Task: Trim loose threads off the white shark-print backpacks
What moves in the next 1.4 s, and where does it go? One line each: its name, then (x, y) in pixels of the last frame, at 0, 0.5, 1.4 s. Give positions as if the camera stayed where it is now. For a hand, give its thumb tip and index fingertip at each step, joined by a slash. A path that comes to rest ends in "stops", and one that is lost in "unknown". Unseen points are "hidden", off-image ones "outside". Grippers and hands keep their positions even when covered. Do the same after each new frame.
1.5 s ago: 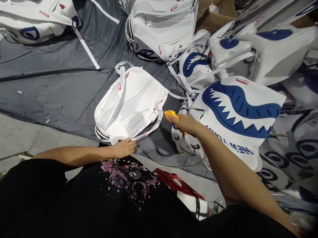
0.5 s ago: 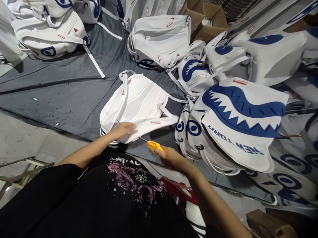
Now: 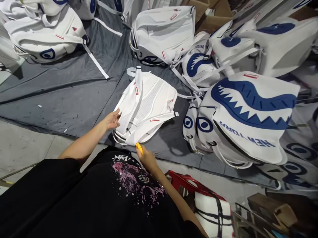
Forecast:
orange-handled thread trimming tool: (139, 148) (136, 153) (131, 161)

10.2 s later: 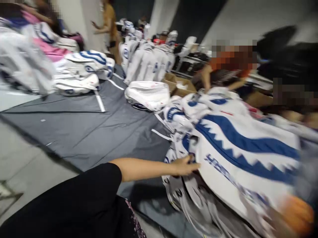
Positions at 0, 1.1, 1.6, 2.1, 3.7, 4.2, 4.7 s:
orange-handled thread trimming tool: hidden hidden hidden hidden (99, 126) (117, 146) (123, 144)
white shark-print backpack: (76, 83) (76, 83) (75, 80) (77, 104) (91, 136) (91, 137) (95, 137)

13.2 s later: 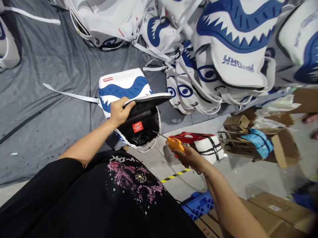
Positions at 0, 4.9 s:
left hand: (136, 102)/(129, 108) outside

